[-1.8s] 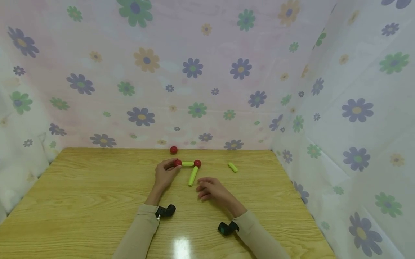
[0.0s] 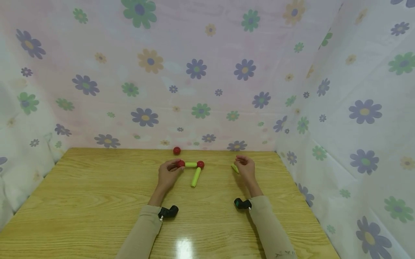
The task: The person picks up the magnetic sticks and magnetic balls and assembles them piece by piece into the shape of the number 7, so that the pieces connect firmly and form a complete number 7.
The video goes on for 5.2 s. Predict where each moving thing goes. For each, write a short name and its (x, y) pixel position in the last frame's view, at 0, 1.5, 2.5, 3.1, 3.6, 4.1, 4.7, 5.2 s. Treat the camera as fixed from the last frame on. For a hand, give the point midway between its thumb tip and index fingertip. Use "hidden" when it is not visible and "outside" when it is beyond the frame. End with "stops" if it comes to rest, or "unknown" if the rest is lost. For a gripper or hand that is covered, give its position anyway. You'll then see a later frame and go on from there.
short yellow-green magnetic stick: (235, 168) (231, 172) (216, 185) (193, 196) (192, 194) stops
right hand: (240, 160) (235, 175) (219, 184) (196, 196) (195, 194) stops

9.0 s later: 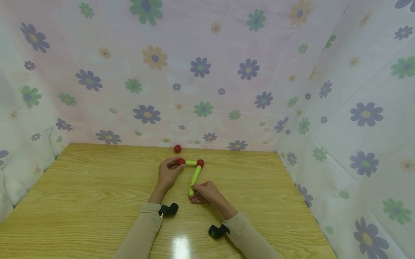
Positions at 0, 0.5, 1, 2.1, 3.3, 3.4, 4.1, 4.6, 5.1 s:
red magnetic ball: (178, 149) (178, 149) (178, 149) (178, 149) (178, 149) (178, 149) (176, 151) (170, 154) (168, 158)
left hand: (186, 162) (186, 162) (187, 163) (183, 161) (182, 149) (181, 150) (182, 150) (175, 153) (170, 157)

